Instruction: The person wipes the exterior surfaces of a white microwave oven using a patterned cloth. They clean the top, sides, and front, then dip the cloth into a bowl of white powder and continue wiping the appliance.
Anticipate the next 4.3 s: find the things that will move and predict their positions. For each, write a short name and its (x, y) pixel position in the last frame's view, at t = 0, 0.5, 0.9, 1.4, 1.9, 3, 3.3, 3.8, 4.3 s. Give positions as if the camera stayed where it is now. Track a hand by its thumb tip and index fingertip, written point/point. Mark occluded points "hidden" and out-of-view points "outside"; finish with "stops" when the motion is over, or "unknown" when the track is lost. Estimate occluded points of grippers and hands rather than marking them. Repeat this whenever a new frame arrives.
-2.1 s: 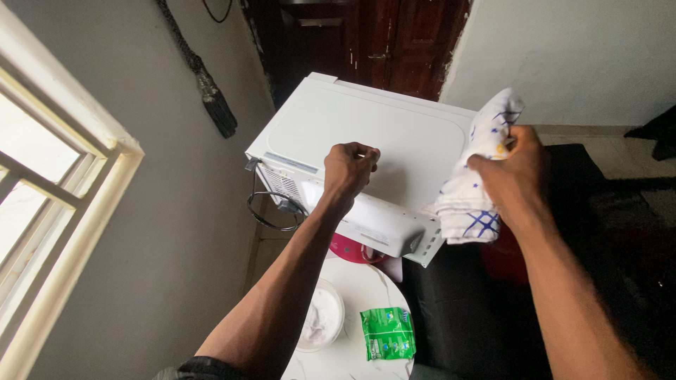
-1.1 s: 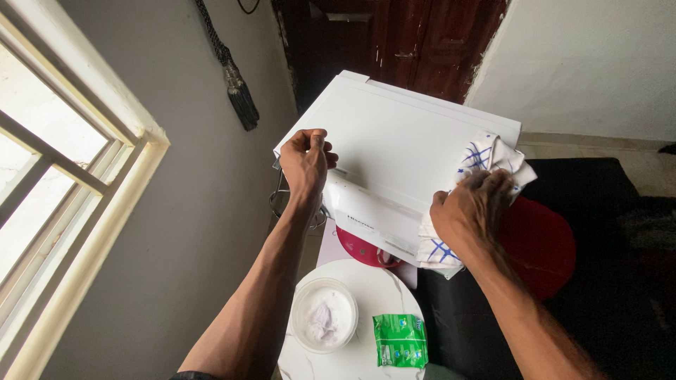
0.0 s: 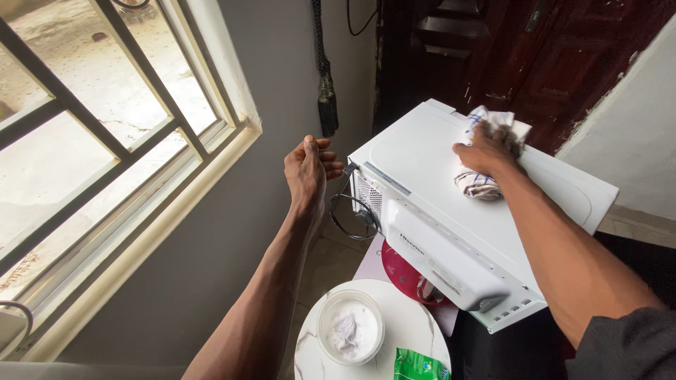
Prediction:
white cloth with blue stars: (490, 151) (498, 192) (507, 214) (479, 162) (460, 136) (425, 126) (426, 152) (397, 162) (408, 161)
left hand: (306, 136)/(329, 145) (313, 133)/(339, 143) (300, 138)/(327, 147) (294, 134)/(322, 143) (282, 141)/(310, 146) (267, 144)/(296, 148) (260, 152)/(289, 155) (263, 169)/(294, 172) (331, 175)/(358, 182)
right hand: (455, 148)/(484, 120) (478, 200)/(476, 166) (472, 202)/(515, 175) (442, 154)/(493, 137) (436, 134)/(463, 107) (413, 138)/(393, 111) (416, 163)/(392, 134) (381, 167)/(380, 133) (393, 166)/(391, 131)

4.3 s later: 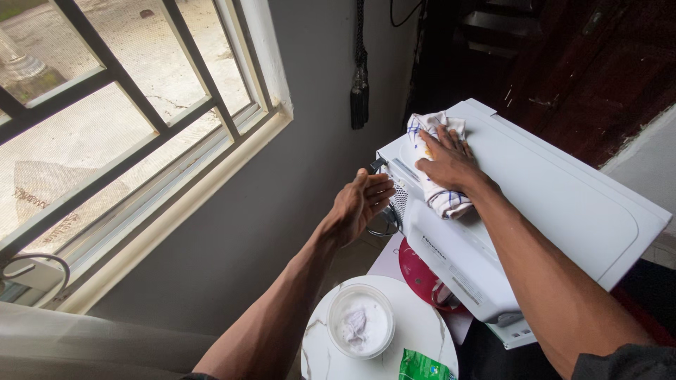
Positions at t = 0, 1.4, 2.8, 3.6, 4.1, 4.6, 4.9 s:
white cloth with blue stars: (438, 164) (466, 220) (516, 354) (473, 267) (422, 253) (378, 246) (395, 259)
left hand: (359, 168)/(384, 179) (356, 194)/(379, 183) (359, 189)/(386, 181) (360, 194)/(382, 194) (386, 189)/(410, 197) (375, 185)/(387, 191) (380, 194)/(397, 201)
right hand: (422, 166)/(424, 130) (474, 219)/(440, 211) (540, 365)/(502, 333) (491, 272)/(494, 274) (466, 253)/(456, 241) (397, 276)/(385, 264) (417, 283)/(408, 270)

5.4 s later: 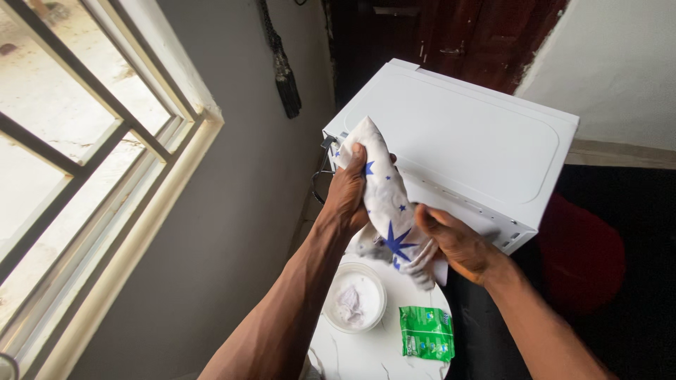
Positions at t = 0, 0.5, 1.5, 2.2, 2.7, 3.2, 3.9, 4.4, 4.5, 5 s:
white cloth with blue stars: (387, 206) (409, 183) (447, 182) (382, 144) (375, 131) (404, 116) (441, 116) (469, 136) (461, 135) (461, 142)
left hand: (357, 141)/(381, 146) (396, 121)/(392, 121) (417, 163)/(397, 146) (341, 112)/(328, 95) (393, 98)/(365, 82) (432, 98)/(395, 58) (478, 103)/(456, 60) (481, 90)/(456, 78) (431, 84)/(417, 74) (287, 147)/(286, 142)
right hand: (424, 213)/(399, 214) (434, 195)/(425, 175) (471, 196)/(481, 173) (410, 151)/(389, 129) (398, 145)/(402, 125) (515, 120)/(514, 111) (631, 129)/(582, 118) (588, 108)/(561, 103) (548, 103)/(548, 90) (421, 137)/(440, 107)

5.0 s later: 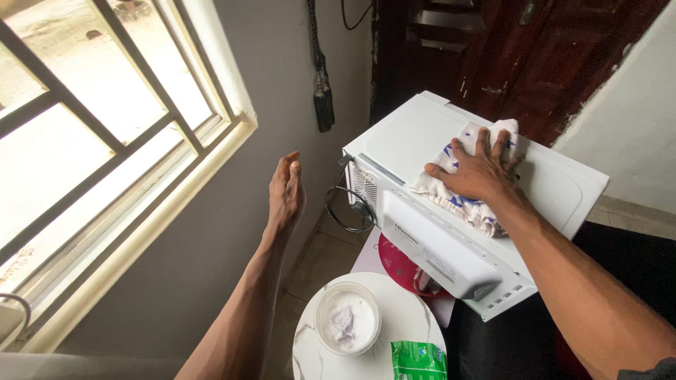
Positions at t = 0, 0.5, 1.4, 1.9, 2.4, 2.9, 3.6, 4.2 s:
white cloth with blue stars: (471, 179) (529, 187) (493, 274) (477, 344) (404, 311) (350, 268) (354, 289) (350, 296)
left hand: (293, 159)/(298, 154) (324, 176)/(327, 168) (365, 205)/(379, 185) (352, 211)/(371, 189) (324, 243)/(344, 230) (317, 224)/(335, 242) (338, 260)/(356, 263) (292, 272)/(306, 269)
right hand: (429, 169)/(455, 142) (513, 159)/(536, 144) (510, 234)/(570, 238) (508, 298)/(510, 317) (423, 275)/(416, 259) (354, 244)/(366, 214) (371, 304)/(369, 234) (379, 263)/(372, 249)

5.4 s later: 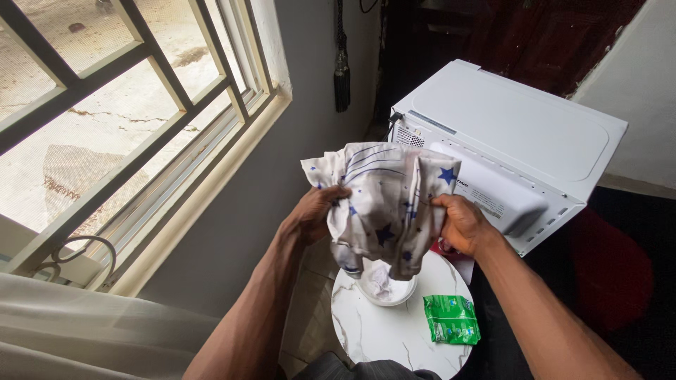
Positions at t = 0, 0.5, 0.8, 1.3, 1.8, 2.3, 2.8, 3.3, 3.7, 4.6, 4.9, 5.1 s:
white cloth with blue stars: (382, 206) (392, 213) (414, 213) (396, 227) (381, 215) (391, 228) (415, 228) (428, 232) (419, 226) (416, 201) (440, 165) (462, 143)
left hand: (348, 190)/(353, 190) (338, 206)/(337, 205) (354, 218)/(324, 180) (386, 186)/(379, 189) (360, 167)/(360, 171) (344, 196)/(337, 182) (369, 211)/(372, 201) (374, 187)/(377, 190) (364, 185)/(354, 178) (355, 194)/(359, 180) (364, 143)/(384, 149) (379, 111)/(403, 124)
right hand: (434, 199)/(420, 199) (445, 189)/(437, 169) (434, 192)/(423, 159) (428, 197)/(415, 180) (449, 195)/(428, 192) (434, 225)/(426, 205) (460, 232)/(454, 214) (484, 189)/(487, 177) (462, 217)/(467, 186) (455, 209)/(455, 190) (485, 176)/(488, 158) (513, 161)/(514, 139)

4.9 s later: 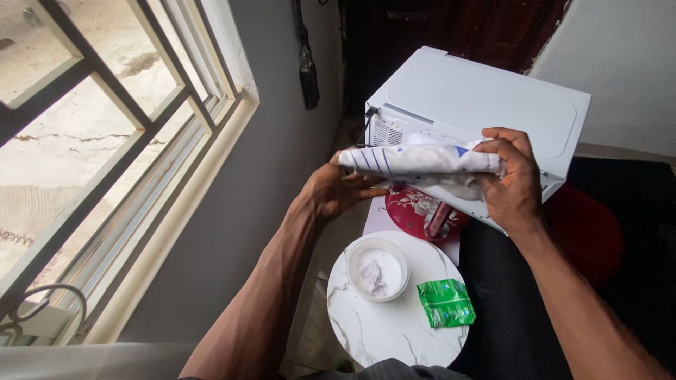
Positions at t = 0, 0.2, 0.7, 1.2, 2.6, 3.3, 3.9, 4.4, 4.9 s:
white cloth with blue stars: (423, 167) (443, 143) (539, 140) (570, 134) (565, 111) (510, 79) (499, 83) (461, 68) (443, 65)
left hand: (341, 151)/(363, 154) (354, 116)/(380, 127) (483, 133)/(469, 141) (531, 136)/(521, 125) (574, 180)/(564, 130) (532, 149)/(504, 100) (496, 125)/(446, 102) (412, 127)/(405, 119) (412, 130)/(406, 120)
right hand: (469, 176)/(471, 158) (495, 158)/(495, 136) (592, 120)/(591, 106) (596, 114)/(584, 99) (550, 95)/(562, 76) (480, 68)/(490, 52) (473, 78)/(486, 56) (444, 69)/(445, 44) (436, 70)/(421, 51)

